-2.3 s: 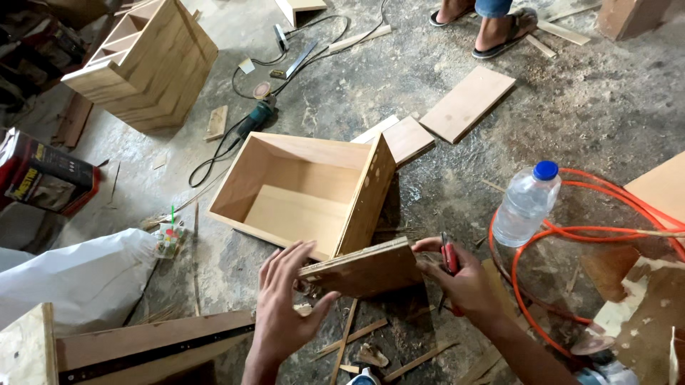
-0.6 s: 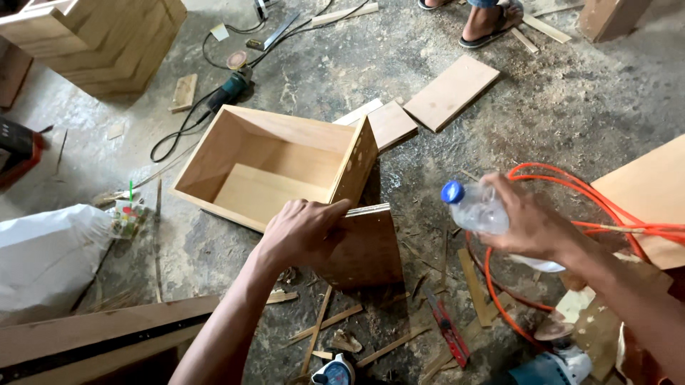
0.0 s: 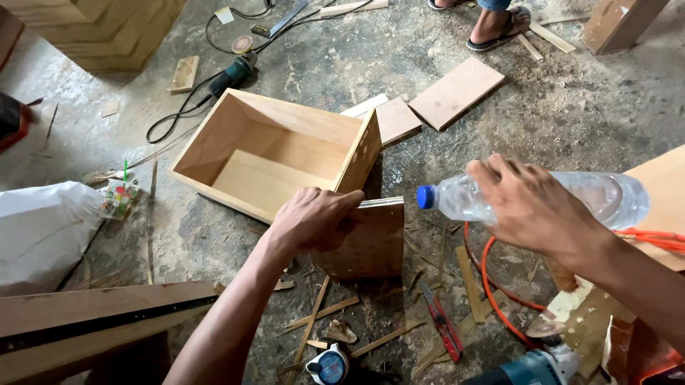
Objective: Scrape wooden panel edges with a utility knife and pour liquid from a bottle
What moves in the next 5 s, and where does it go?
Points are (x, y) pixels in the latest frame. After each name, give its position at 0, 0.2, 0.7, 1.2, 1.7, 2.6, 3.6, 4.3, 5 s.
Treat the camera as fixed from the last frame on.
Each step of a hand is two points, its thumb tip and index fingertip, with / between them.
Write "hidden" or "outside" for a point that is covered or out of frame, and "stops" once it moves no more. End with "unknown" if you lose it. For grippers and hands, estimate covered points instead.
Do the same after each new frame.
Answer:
dark brown plywood panel: (364, 240) (365, 240) (365, 240) (366, 239) (377, 237) (372, 236) (384, 238) (384, 247) (385, 247)
clear plastic bottle with blue cap: (535, 199) (536, 202) (553, 195) (545, 198) (526, 221) (557, 197) (525, 227) (556, 218) (550, 213)
left hand: (344, 221)/(343, 214) (343, 220)/(344, 215) (343, 221)/(344, 214) (346, 221)/(345, 214) (356, 225)/(350, 214) (351, 221)/(345, 212) (356, 230)/(351, 219) (358, 244)/(354, 233) (357, 244)/(353, 233)
right hand: (494, 207)/(478, 180) (498, 204)/(472, 178) (496, 189)/(474, 173) (491, 193)/(464, 170) (487, 226)/(480, 195) (501, 187)/(479, 168) (489, 222)/(479, 200) (504, 213)/(476, 198) (491, 211)/(471, 199)

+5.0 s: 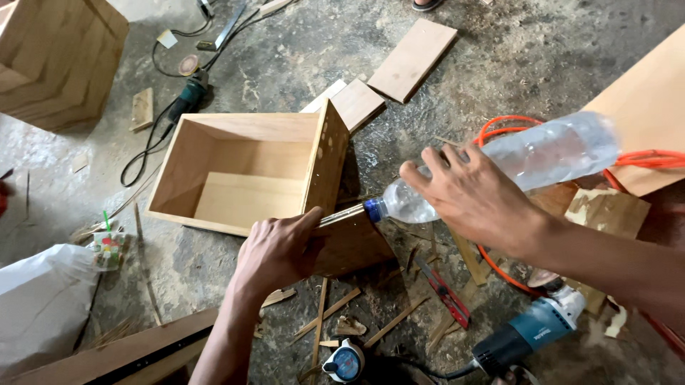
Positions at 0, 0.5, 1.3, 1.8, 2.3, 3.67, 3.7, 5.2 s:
dark brown plywood panel: (348, 242) (347, 236) (346, 223) (335, 223) (329, 225) (340, 226) (340, 226) (344, 231)
red utility knife: (445, 293) (445, 293) (445, 293) (445, 293) (437, 286) (401, 228) (402, 228) (401, 240)
clear plastic bottle with blue cap: (498, 169) (478, 157) (424, 150) (446, 155) stops
left hand: (319, 246)/(312, 236) (316, 238)/(307, 235) (322, 227)/(306, 219) (317, 228)/(306, 219) (315, 219)/(297, 222) (316, 253)/(320, 223) (318, 253)/(321, 222) (317, 255)/(322, 236)
right hand: (440, 181)/(419, 173) (459, 164)/(483, 116) (411, 149)/(436, 113) (427, 165)/(458, 111) (437, 300)/(445, 289) (405, 240)/(407, 215) (405, 240)/(407, 215) (403, 249)/(398, 229)

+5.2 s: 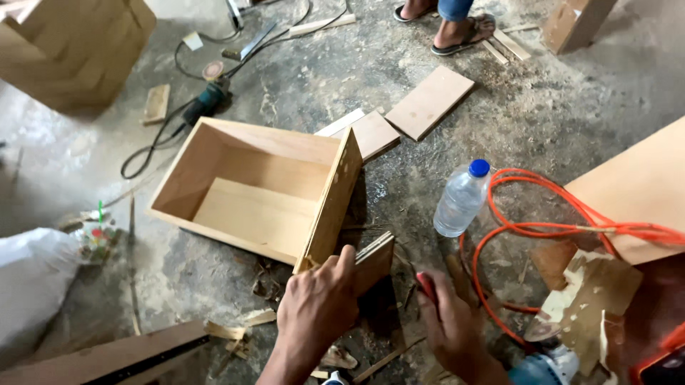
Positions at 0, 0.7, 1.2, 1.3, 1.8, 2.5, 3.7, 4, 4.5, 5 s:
dark brown plywood panel: (368, 267) (381, 271) (381, 271) (382, 271) (383, 274) (385, 278) (385, 277) (385, 276) (385, 277) (379, 274)
red utility knife: (424, 283) (443, 270) (442, 269) (436, 268) (439, 264) (439, 277) (450, 274) (451, 274) (445, 278) (433, 262)
left hand: (338, 287)/(346, 268) (365, 278)/(352, 269) (366, 276)/(355, 268) (366, 276)/(355, 267) (367, 281)/(355, 266) stops
right hand: (424, 293)/(419, 271) (437, 282)/(419, 267) (434, 285)/(421, 265) (428, 286)/(417, 266) (431, 283)/(420, 278) (424, 296)/(422, 291) (433, 289)/(420, 284) (435, 287)/(421, 284) (432, 294)/(421, 288) (418, 278)/(417, 280)

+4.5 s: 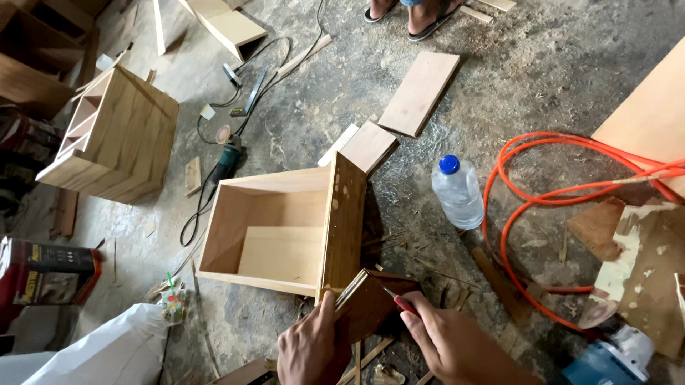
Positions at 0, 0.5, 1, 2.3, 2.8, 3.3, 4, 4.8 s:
red utility knife: (404, 304) (390, 290) (402, 302) stops
left hand: (346, 315)/(334, 294) (344, 318)/(337, 297) (342, 322)/(338, 307) (339, 316)/(325, 299) (336, 316)/(323, 303) (338, 315)/(323, 300) (336, 317)/(320, 308) (341, 317)/(327, 301)
right hand: (404, 319)/(400, 311) (389, 305)/(395, 303) (400, 315)/(394, 317) (400, 316)/(399, 307) (394, 311)/(395, 308) (402, 305)/(398, 309) stops

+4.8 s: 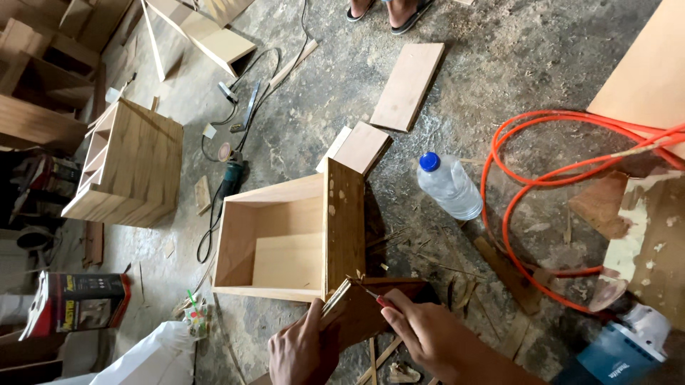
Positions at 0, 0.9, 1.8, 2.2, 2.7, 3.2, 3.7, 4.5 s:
red utility knife: (384, 303) (384, 348) (389, 311) (390, 326) (401, 318) (411, 335) (415, 358) outside
left hand: (336, 324)/(322, 310) (343, 332)/(331, 304) (343, 335)/(337, 328) (346, 331)/(339, 321) (345, 335)/(334, 315) (339, 338)/(329, 305) (338, 321)/(327, 296) (331, 324)/(315, 321)
right hand: (385, 311)/(382, 317) (392, 324)/(388, 340) (412, 301)/(403, 331) (397, 327)/(399, 332) (399, 317)/(403, 333) (402, 331)/(401, 333) (486, 296)/(495, 272) (438, 216)/(446, 168)

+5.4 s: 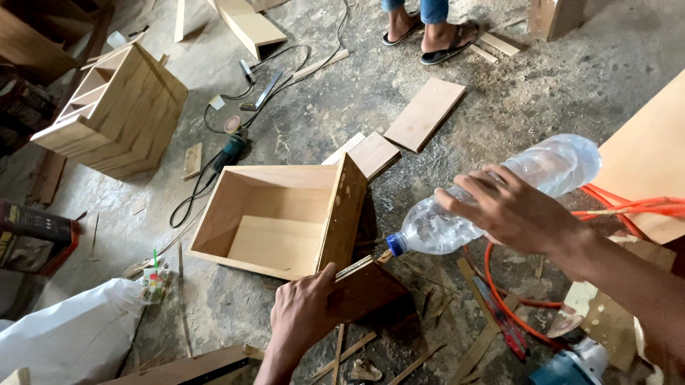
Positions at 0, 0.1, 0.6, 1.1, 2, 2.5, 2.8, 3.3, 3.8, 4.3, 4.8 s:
red utility knife: (503, 321) (503, 321) (503, 321) (503, 321) (503, 321) (498, 306) (489, 303) (450, 261) (434, 261) (426, 263) (446, 248)
clear plastic bottle with blue cap: (498, 195) (499, 193) (494, 192) (474, 185) (435, 211) stops
left hand: (340, 296)/(327, 287) (340, 296)/(327, 286) (338, 295)/(327, 287) (342, 295)/(327, 284) (337, 292)/(327, 283) (335, 293)/(328, 281) (335, 294)/(329, 285) (353, 284)/(350, 274) (354, 282)/(349, 269) (353, 281)/(348, 264) (354, 290)/(349, 270)
right hand: (479, 201)/(440, 195) (481, 200)/(438, 195) (472, 201)/(433, 195) (470, 213)/(468, 162) (449, 245)/(464, 223) (504, 332)/(506, 302) (483, 332)/(482, 320) (428, 306)/(408, 289) (407, 305)/(397, 291) (404, 304)/(399, 304) (416, 282)/(392, 292)

